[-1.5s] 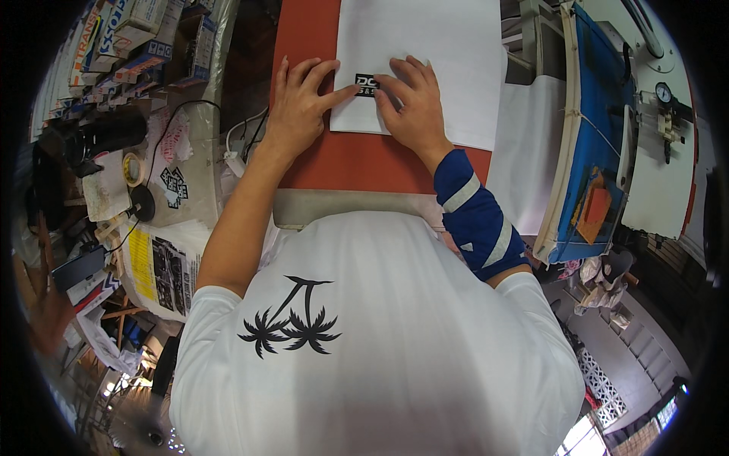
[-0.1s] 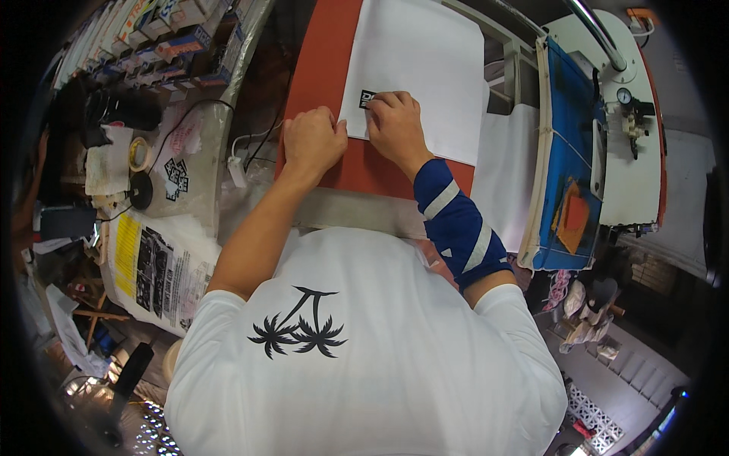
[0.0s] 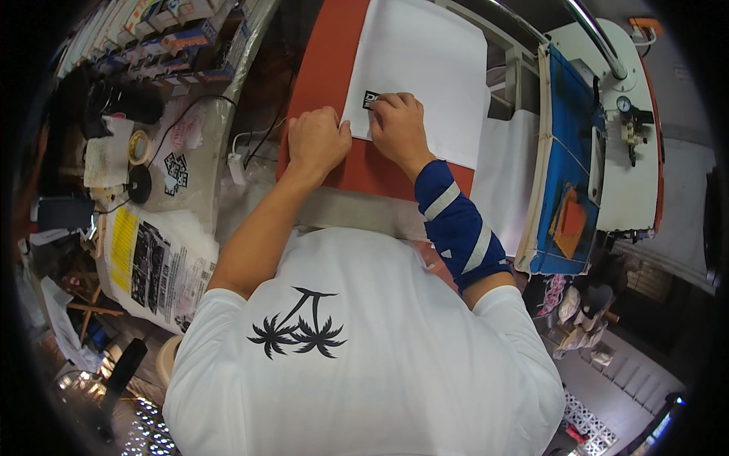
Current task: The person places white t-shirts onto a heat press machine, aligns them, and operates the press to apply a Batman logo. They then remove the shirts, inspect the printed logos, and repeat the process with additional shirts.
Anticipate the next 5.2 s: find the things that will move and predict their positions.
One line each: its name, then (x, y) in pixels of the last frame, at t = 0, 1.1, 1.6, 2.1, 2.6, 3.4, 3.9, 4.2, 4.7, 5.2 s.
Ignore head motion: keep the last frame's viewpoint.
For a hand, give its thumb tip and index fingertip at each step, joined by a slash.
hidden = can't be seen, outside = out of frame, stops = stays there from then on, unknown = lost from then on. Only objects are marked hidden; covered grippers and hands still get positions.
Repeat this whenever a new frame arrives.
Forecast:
sliding heat press head with blue plate: (598, 160) (598, 160) (598, 160) (598, 160) (598, 160) (598, 160) (598, 160) (593, 155) (586, 146) (528, 141)
left hand: (346, 125)/(334, 126) (333, 110)/(342, 99) (341, 110)/(364, 102) unknown
right hand: (376, 115)/(374, 107) (376, 110)/(375, 105) (374, 111)/(373, 105) (377, 112)/(378, 104) (378, 111)/(379, 103) (377, 112)/(379, 104) (433, 98)/(437, 93) (618, 238)/(614, 244) (601, 217)/(595, 220) (528, 200)/(594, 204)

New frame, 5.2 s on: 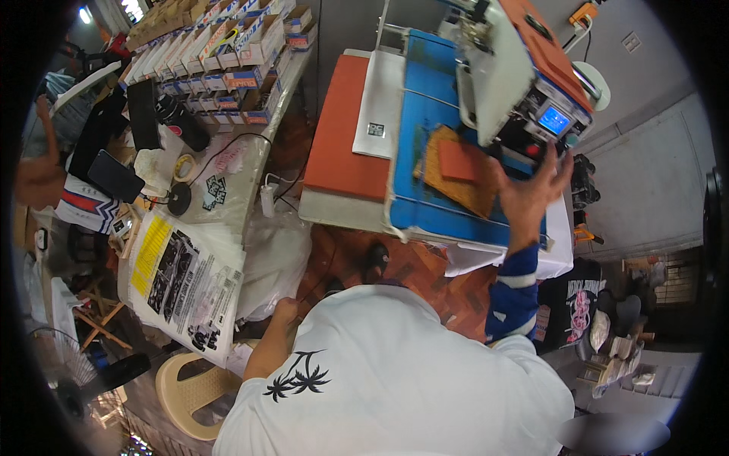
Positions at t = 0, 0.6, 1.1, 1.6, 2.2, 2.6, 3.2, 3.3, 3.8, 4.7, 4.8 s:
white t-shirt with Batmobile print: (547, 242) (547, 242) (510, 199) (493, 194) (543, 401) (534, 455) hidden hidden outside outside outside
sliding heat press head with blue plate: (484, 120) (434, 115) (456, 113) stops
left hand: (297, 301)/(297, 304) (302, 317)/(302, 318) (346, 315)/(350, 319) (411, 328)/(409, 326) (479, 354)/(469, 356) (508, 430)/(501, 432) unknown
right hand: (497, 159)/(548, 140) (439, 146)/(479, 110) (540, 148)/(539, 150) (526, 137)/(527, 135) (578, 334)/(563, 326) (548, 396)/(533, 382) unknown

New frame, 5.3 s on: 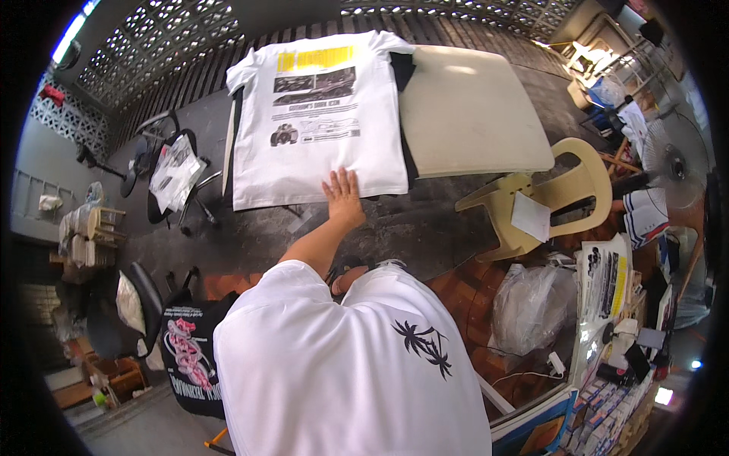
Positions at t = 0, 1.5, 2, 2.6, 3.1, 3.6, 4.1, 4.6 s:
small black DC logo label: hidden hidden hidden hidden hidden hidden (525, 447) outside
white t-shirt with Batman logo: (431, 429) (431, 429) (431, 429) (431, 429) (431, 429) (431, 429) (431, 429) outside
sliding heat press head with blue plate: (535, 435) outside outside outside outside outside outside outside
left hand: (356, 211)/(349, 173) (491, 285)/(479, 283) (490, 293)/(487, 287) (509, 301)/(506, 295) (500, 311)/(498, 306) (509, 335)/(507, 332) (553, 409)/(552, 407) outside
right hand: (556, 434)/(559, 438) outside (564, 450)/outside (562, 449)/outside (563, 446)/outside outside outside outside

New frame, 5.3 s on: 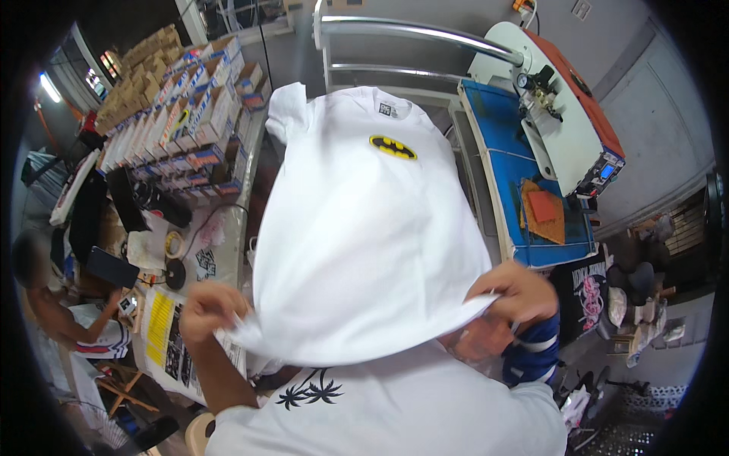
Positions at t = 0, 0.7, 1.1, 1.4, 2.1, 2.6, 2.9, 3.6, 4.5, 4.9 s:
white t-shirt with Batman logo: (367, 222) (348, 202) (362, 207) (362, 207) (362, 207) (362, 207) (362, 207) (374, 217) (517, 342) (444, 322)
clear transfer film: (392, 147) (383, 193) (405, 192) (393, 192) (376, 192) (433, 154) (364, 226) hidden hidden hidden
left hand: (224, 323)/(228, 318) (363, 281)/(366, 271) (366, 280)/(367, 274) (371, 253)/(372, 244) (372, 244)/(369, 225) (372, 243)/(371, 223) (354, 239)/(346, 220) (285, 324)/(293, 322) (467, 289)/(476, 266) (364, 336)/(360, 310)
right hand: (485, 305)/(469, 296) (366, 212)/(370, 187) (372, 202)/(371, 176) (390, 196)/(389, 185) (374, 200)/(369, 186) (429, 153)/(432, 144) (379, 213)/(372, 205) (333, 129)/(334, 127) (623, 399)/(624, 401) (547, 348)/(558, 345)

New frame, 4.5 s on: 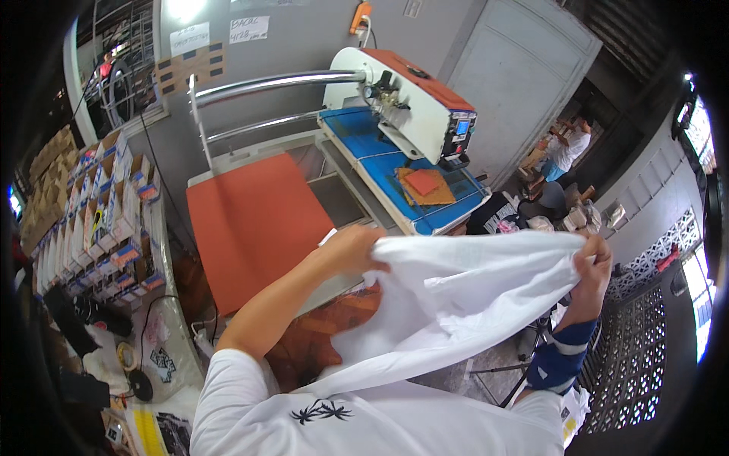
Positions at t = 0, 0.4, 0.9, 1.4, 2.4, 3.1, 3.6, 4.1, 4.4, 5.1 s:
white t-shirt with Batman logo: (456, 291) (386, 314) (310, 328) (331, 346) (300, 333) (259, 234) (263, 257) (269, 259) (268, 262) (266, 255)
left hand: (383, 268)/(381, 248) (321, 344)/(305, 325) (231, 372)/(220, 365) (321, 364)/(309, 349) (202, 382)/(201, 372) (151, 170)/(148, 174) (183, 221)/(173, 212) (197, 325)/(203, 325) (204, 333)/(208, 330) (162, 331)/(158, 325)
right hand: (569, 256)/(575, 259) (482, 277)/(490, 270) (412, 270)/(405, 265) (324, 333)/(314, 331) (406, 259)/(406, 256) (307, 113)/(307, 113) (292, 179)/(296, 164) (367, 240)/(367, 244) (371, 249)/(371, 252) (393, 226)/(390, 218)

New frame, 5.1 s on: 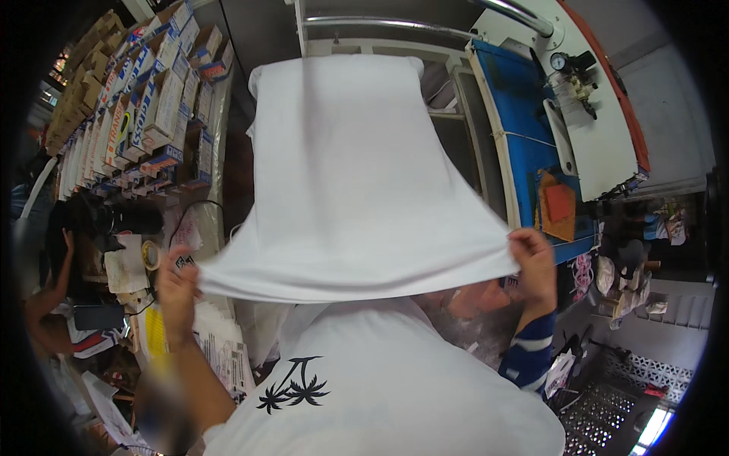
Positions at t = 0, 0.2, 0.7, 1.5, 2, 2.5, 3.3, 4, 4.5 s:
white t-shirt with Batman logo: (347, 188) (345, 99) hidden outside outside outside outside outside outside
left hand: (192, 272)/(188, 258) (82, 146)/(77, 121) unknown
right hand: (510, 249)/(512, 234) (598, 105)/(592, 85) unknown

